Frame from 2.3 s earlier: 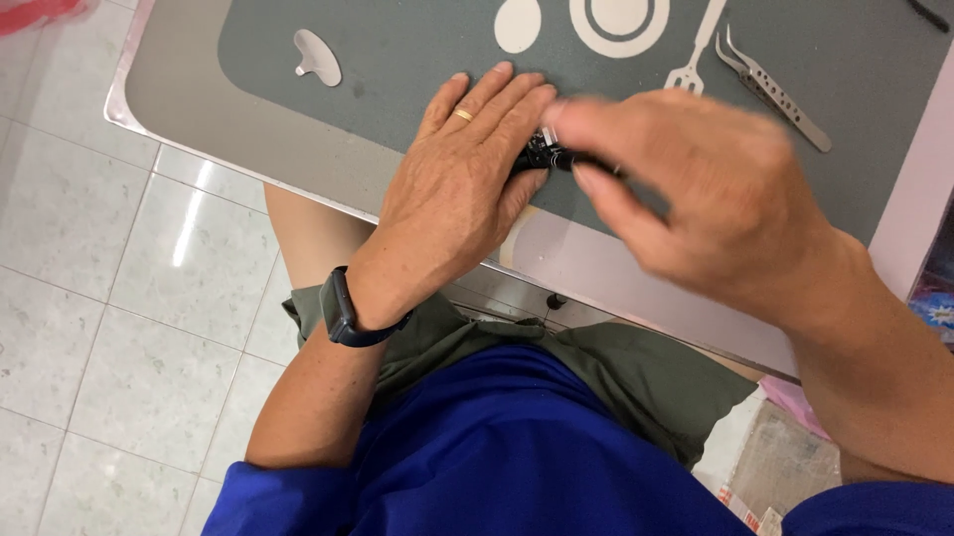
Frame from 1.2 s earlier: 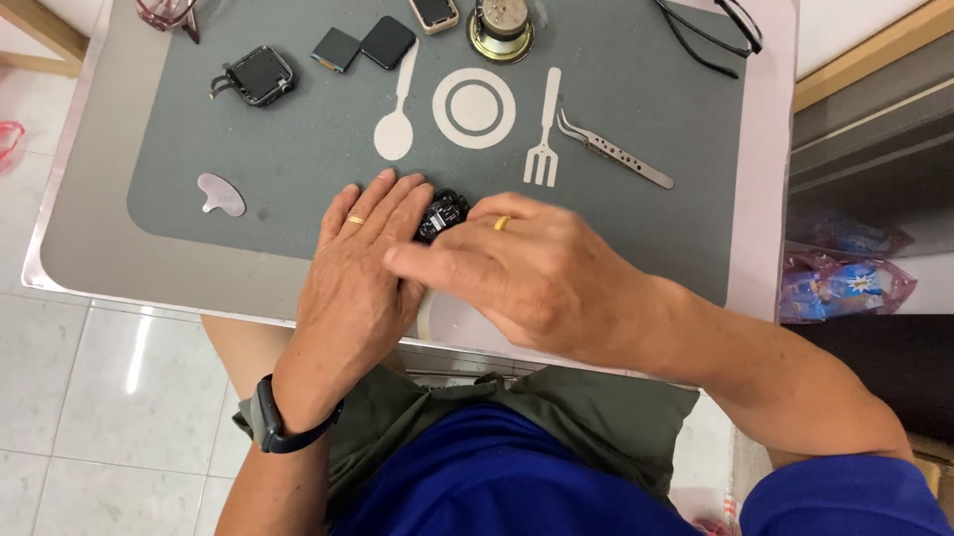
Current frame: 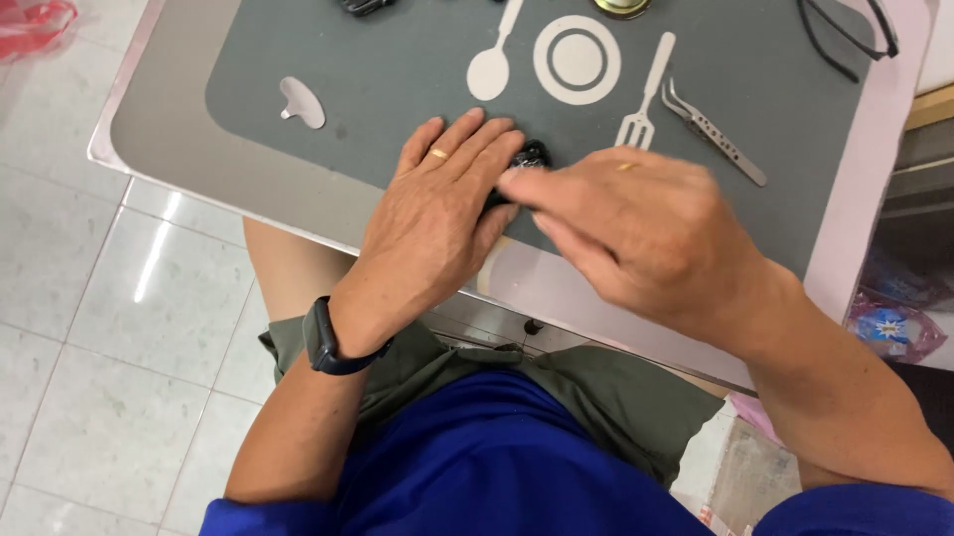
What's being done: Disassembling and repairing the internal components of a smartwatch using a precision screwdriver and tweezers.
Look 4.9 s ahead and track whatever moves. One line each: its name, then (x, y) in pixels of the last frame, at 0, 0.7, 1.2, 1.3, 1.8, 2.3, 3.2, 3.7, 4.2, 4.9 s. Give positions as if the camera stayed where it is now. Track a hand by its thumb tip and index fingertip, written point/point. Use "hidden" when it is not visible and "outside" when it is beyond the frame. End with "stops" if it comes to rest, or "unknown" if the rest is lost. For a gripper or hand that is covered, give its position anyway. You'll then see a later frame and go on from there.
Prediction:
right hand: (538, 193)/(521, 175) (527, 189)/(520, 157) (540, 186)/(518, 167) (531, 177)/(527, 160) (557, 191)/(511, 178) (542, 179)/(527, 151) (523, 190)/(522, 157) (549, 187)/(495, 178) (539, 185)/(516, 168) (554, 190)/(514, 181)

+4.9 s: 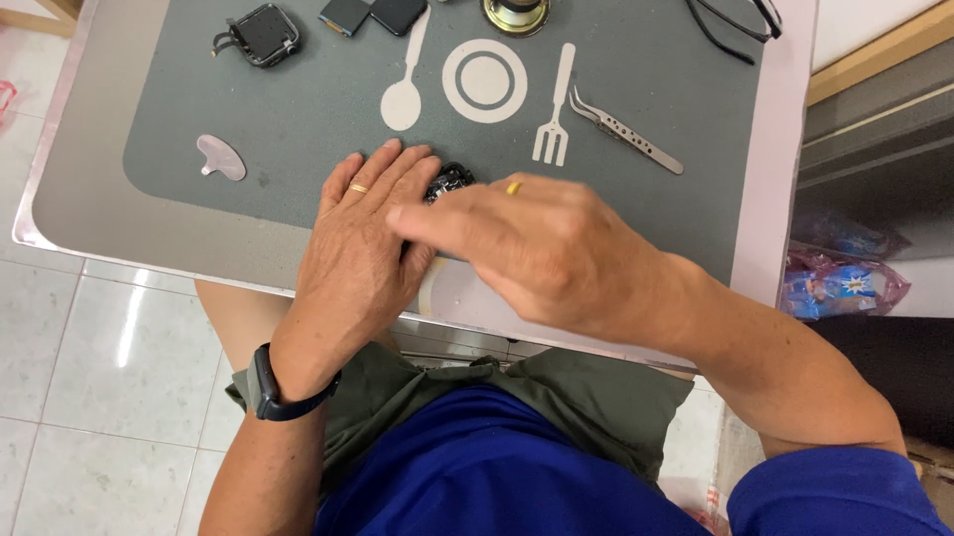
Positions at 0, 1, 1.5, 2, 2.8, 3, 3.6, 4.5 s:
right hand: (462, 211)/(415, 209) (453, 227)/(395, 223) (454, 208)/(421, 196) (459, 216)/(415, 223) (472, 221)/(413, 224) (451, 210)/(437, 194) (449, 208)/(432, 193) (445, 224)/(419, 194)

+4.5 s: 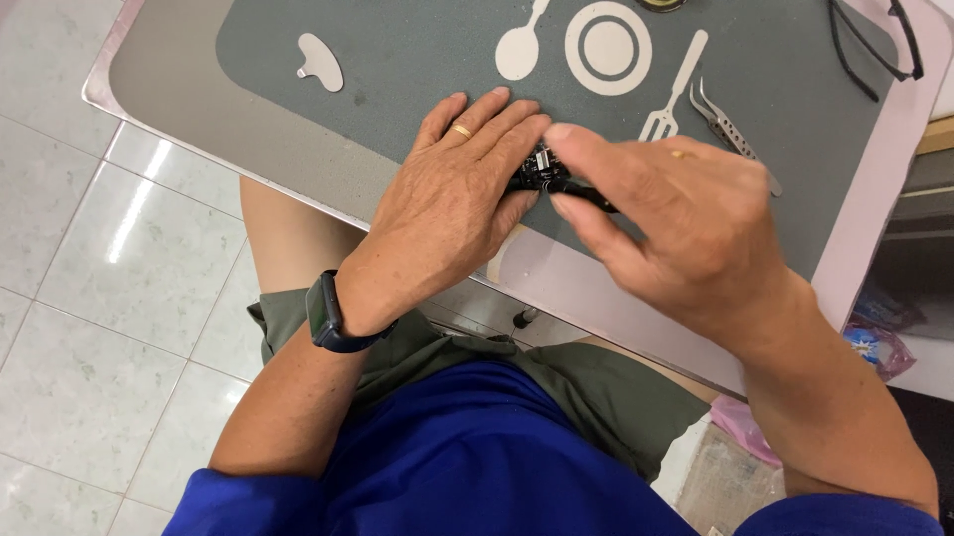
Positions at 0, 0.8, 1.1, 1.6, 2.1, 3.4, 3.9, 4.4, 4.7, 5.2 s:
opened black smartwatch body: (540, 165) (538, 166) (539, 168) (543, 159) (542, 157) (533, 135) (531, 142) (529, 135) (526, 129) (555, 204)
black precision screwdriver: (595, 197) (587, 197) (589, 198) (612, 191) (636, 184) (685, 169) stops
left hand: (529, 194)/(543, 122) (524, 191)/(543, 125) (528, 192)/(543, 125) (527, 190)/(546, 122) (529, 193)/(547, 124) (527, 161)/(523, 94) (521, 170)/(524, 103) (518, 174)/(519, 100) (509, 164)/(515, 95) (517, 205)/(564, 144)
right hand: (562, 186)/(556, 147) (556, 192)/(560, 136) (560, 190)/(564, 137) (572, 179)/(556, 154) (610, 169)/(619, 155) unknown

